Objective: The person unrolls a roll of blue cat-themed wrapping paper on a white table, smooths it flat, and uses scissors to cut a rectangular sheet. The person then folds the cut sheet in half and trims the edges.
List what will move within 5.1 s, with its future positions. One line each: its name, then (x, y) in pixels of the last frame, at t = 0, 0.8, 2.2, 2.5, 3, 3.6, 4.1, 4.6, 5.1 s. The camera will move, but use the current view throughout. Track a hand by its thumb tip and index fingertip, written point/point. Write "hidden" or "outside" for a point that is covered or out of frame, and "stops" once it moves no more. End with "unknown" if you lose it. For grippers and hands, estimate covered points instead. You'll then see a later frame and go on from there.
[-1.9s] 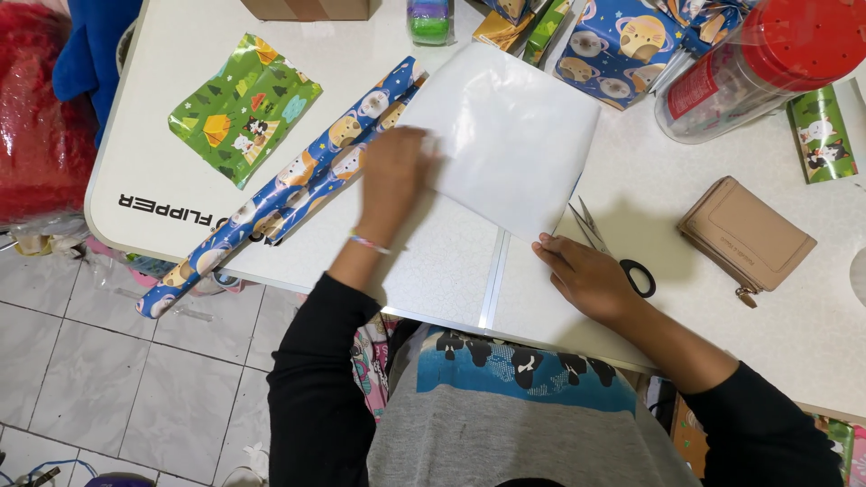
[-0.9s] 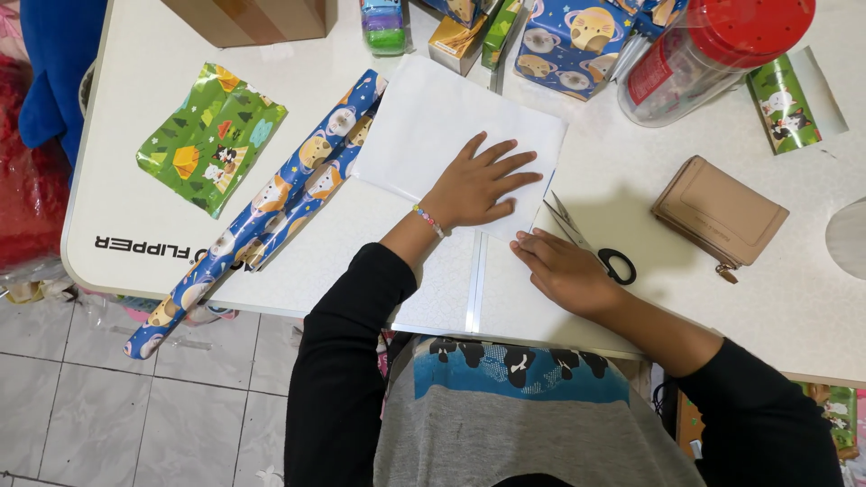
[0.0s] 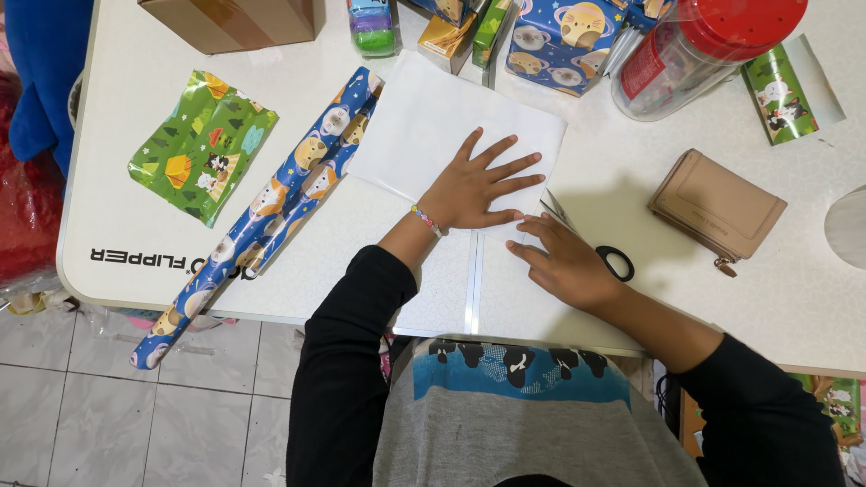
left hand: (521, 216)/(541, 180) (520, 199)/(543, 180) (443, 159)/(460, 153) (400, 147)/(407, 135) (333, 126)/(346, 117) (461, 248)/(460, 204) (406, 218)/(408, 197) (366, 203)/(359, 187) (437, 235)/(437, 195)
right hand: (533, 268)/(510, 245) (529, 264)/(515, 248) (504, 257)/(479, 231) (505, 257)/(480, 231) (506, 260)/(480, 234) (507, 258)/(479, 232) (505, 258)/(478, 232) (502, 258)/(475, 233) (498, 261)/(474, 236)

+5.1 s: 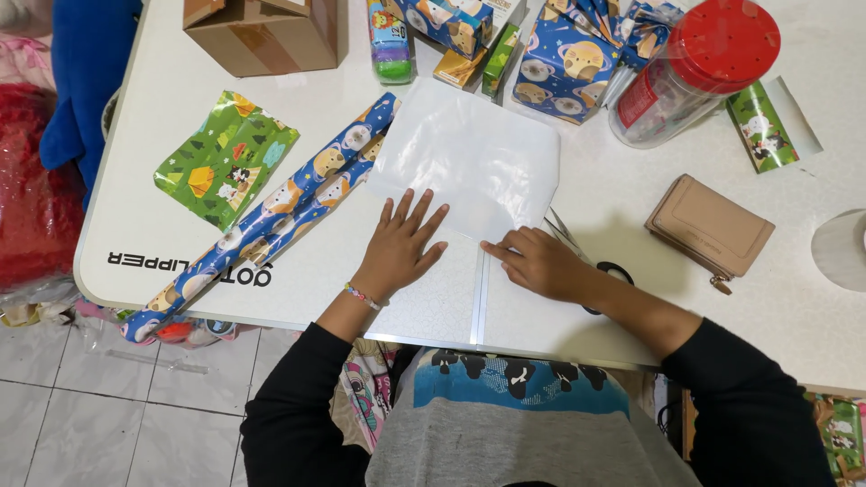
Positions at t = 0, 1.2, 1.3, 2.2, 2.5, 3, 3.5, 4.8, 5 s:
sheet of blue cat wrapping paper with white back: (463, 164) (468, 166) (469, 166) (466, 167) (466, 169) (462, 170) (440, 193) (423, 224) (417, 219)
left hand: (445, 245)/(447, 207) (444, 249)/(443, 208) (445, 250)/(444, 208) (415, 240)/(394, 196) (407, 234)/(396, 200) (407, 232)/(393, 197) (321, 230)/(313, 197) (465, 315)/(470, 260) (431, 325)/(454, 275)
right hand: (504, 272)/(482, 246) (515, 292)/(504, 254) (521, 296)/(511, 259) (494, 294)/(482, 243) (494, 295)/(481, 243) (513, 173)/(525, 125) (471, 179)/(469, 155) (576, 283)/(591, 255) (599, 290)/(599, 248)

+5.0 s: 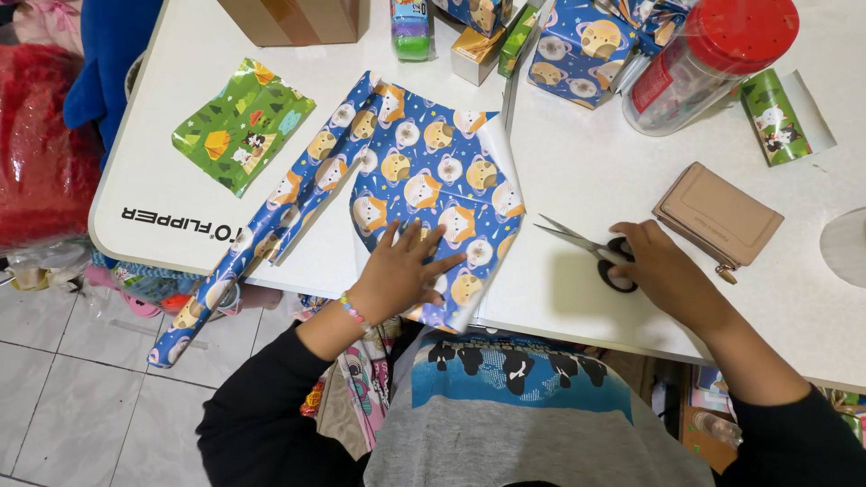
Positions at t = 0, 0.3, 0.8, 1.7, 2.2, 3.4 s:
black-handled scissors: (595, 249) (605, 244) (606, 242) (577, 237) (574, 232) (571, 253)
left hand: (442, 299)/(467, 250) (495, 248)/(492, 205) (506, 260)/(517, 230) (504, 265)/(519, 234) (504, 265)/(520, 232) (494, 264)/(516, 240)
right hand: (611, 273)/(613, 232) (619, 271)/(617, 247) (620, 252)/(606, 262) (582, 279)/(595, 247) (582, 255)/(576, 254) (571, 270)/(569, 274)

